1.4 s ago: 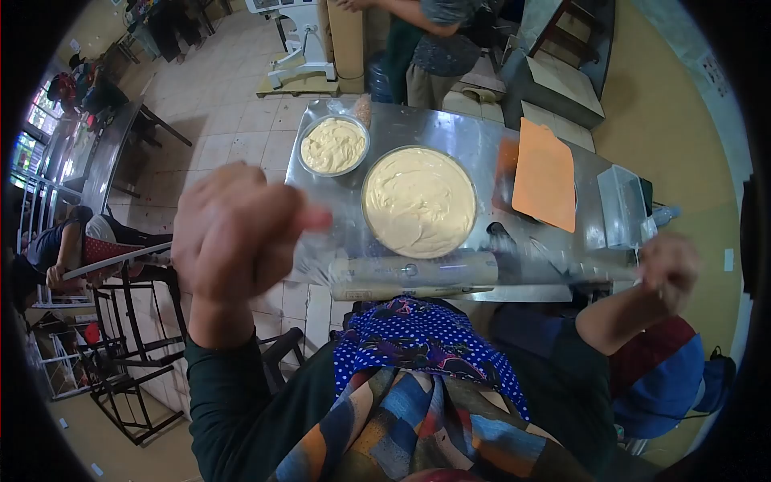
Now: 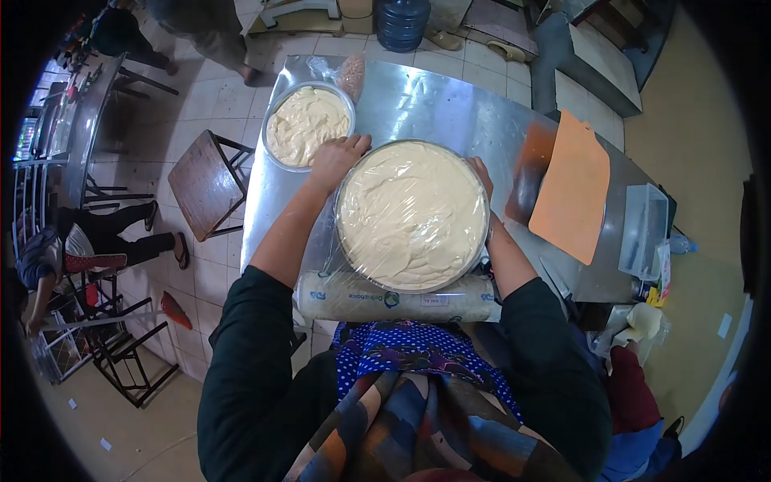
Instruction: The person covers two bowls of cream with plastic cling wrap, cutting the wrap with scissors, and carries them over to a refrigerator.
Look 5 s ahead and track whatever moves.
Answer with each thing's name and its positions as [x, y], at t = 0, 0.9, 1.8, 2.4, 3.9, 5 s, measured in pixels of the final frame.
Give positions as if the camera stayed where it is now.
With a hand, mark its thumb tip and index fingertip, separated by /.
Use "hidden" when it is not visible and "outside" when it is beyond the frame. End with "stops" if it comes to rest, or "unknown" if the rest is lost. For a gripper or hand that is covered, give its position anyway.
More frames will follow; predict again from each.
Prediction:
left hand: [363, 155]/[366, 145] [325, 211]/[331, 224] [329, 257]/[325, 263] [315, 219]/[324, 226] [322, 197]/[346, 177] [332, 196]/[358, 190]
right hand: [453, 175]/[456, 166] [504, 177]/[496, 182] [485, 241]/[479, 239] [501, 223]/[488, 232] [498, 190]/[470, 179] [467, 230]/[454, 223]

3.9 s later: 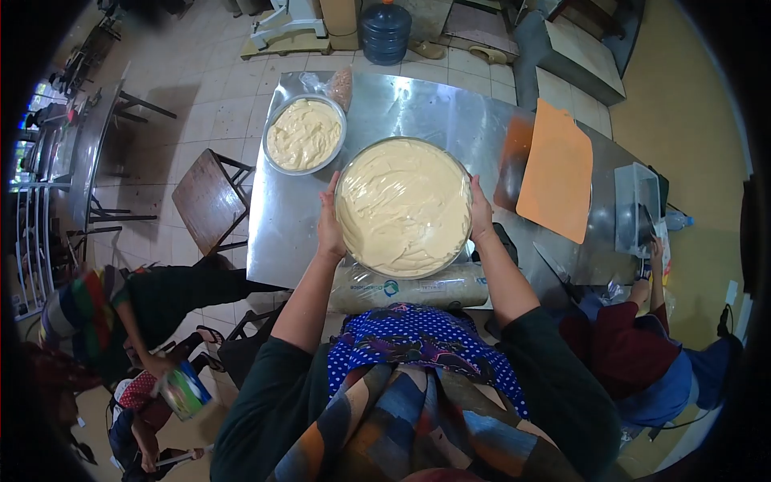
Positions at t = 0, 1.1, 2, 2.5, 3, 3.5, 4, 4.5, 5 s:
scissors with black and pink handles: hidden [493, 257] hidden hidden [509, 283] [527, 283] [523, 305] [508, 273] [486, 275]
left hand: [320, 192]/[341, 175] [329, 193]/[352, 188] [315, 188]/[330, 183] [314, 301]/[311, 284] [308, 280]/[321, 279] [314, 290]/[318, 282] stops
right hand: [479, 175]/[454, 169] [457, 217]/[444, 213] [506, 222]/[506, 217] [492, 266]/[492, 259] [508, 293]/[512, 284] [518, 284]/[521, 286] [522, 307]/[532, 300] [516, 289]/[506, 271] [498, 292]/[490, 275]

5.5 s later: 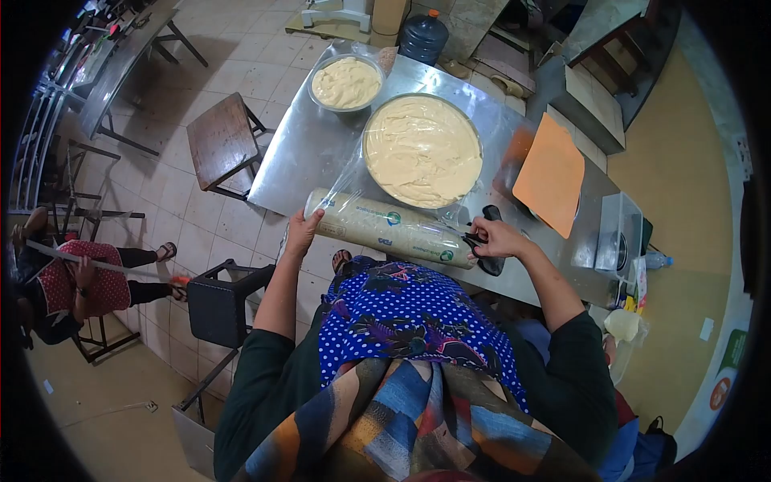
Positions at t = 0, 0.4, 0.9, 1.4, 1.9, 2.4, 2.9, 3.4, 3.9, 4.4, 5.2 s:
scissors with black and pink handles: [465, 237] [452, 235] [436, 234] [393, 225] [345, 214] [352, 226] [385, 217] [485, 205] [485, 197] stops
right hand: [474, 258]/[478, 235] [462, 252]/[465, 233] [445, 252]/[452, 232] [401, 247]/[413, 227] [349, 231]/[369, 224] [359, 247]/[378, 237] [387, 228]/[398, 222] [483, 214]/[478, 209] [440, 211]/[437, 201] [429, 226]/[421, 218] [517, 171]/[499, 159]

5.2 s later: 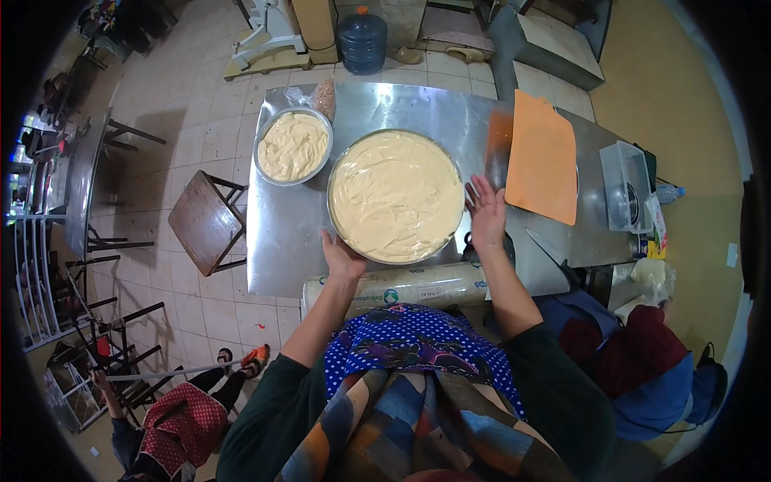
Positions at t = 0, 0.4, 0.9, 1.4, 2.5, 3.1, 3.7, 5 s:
large metal bowl of cream: [396, 196] [396, 197] [396, 197] [403, 190] [436, 154] [436, 136] stops
small bowl of cream: [293, 146] [293, 146] [293, 146] [293, 146] [293, 146] [291, 149] [306, 160] [306, 160]
roll of plastic cling wrap: [396, 290] [396, 290] [396, 290] [396, 290] [396, 290] [385, 288] [372, 287] [290, 262]
left hand: [326, 229]/[350, 218] [337, 225]/[360, 207] [313, 188]/[333, 171] [335, 166]/[360, 161] [259, 194]/[259, 192] [272, 182]/[268, 177] [278, 247]/[276, 239] [222, 265]/[215, 248]
right hand: [503, 189]/[480, 177] [460, 203]/[435, 195] [471, 137]/[433, 138] [476, 143]/[441, 148] [492, 198]/[483, 197] [423, 312]/[400, 263] [433, 281]/[437, 236] [376, 250]/[388, 224]

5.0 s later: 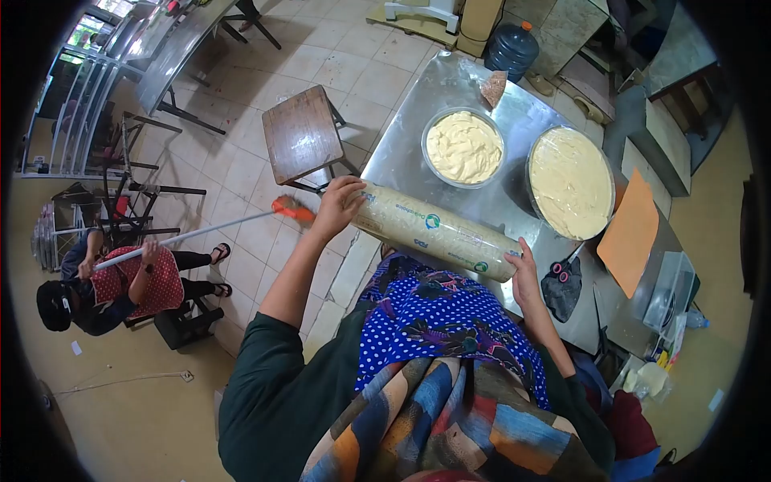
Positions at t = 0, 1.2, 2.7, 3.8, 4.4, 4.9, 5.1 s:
roll of plastic cling wrap: [434, 231] [430, 223] [425, 206] [431, 208] [437, 206] stops
left hand: [363, 203]/[364, 184] [361, 194]/[364, 187] [355, 179]/[357, 170] [368, 203]/[368, 198] [370, 196]/[369, 193] stops
right hand: [508, 256]/[518, 238] [508, 243]/[519, 235] [373, 194]/[373, 185] [437, 225]/[439, 213] [433, 224]/[441, 214] [460, 231]/[469, 227] [458, 242]/[468, 236]

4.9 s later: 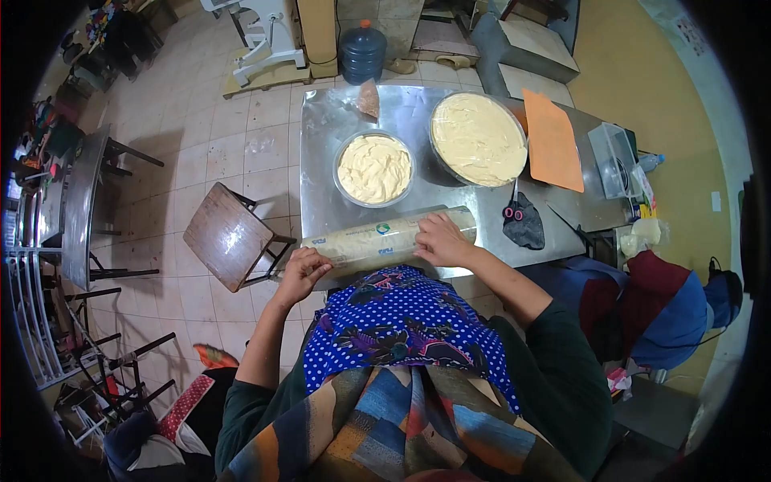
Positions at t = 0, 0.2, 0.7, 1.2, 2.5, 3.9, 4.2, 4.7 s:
roll of plastic cling wrap: [389, 242] [388, 242] [389, 242] [391, 239] [372, 256] [379, 209] [378, 208] [378, 220]
left hand: [330, 270]/[328, 267] [329, 272]/[328, 268] [327, 268]/[326, 265] [327, 250]/[328, 253] [283, 284]/[289, 293] [319, 102]/[313, 103] [314, 108]/[310, 108] [329, 132]/[326, 129]
right hand: [420, 251]/[425, 243] [423, 259]/[428, 250] [447, 256]/[448, 243] [444, 245]/[450, 238] [467, 281]/[467, 281] [410, 104]/[415, 106] [400, 104]/[404, 109] [391, 129]/[390, 136]

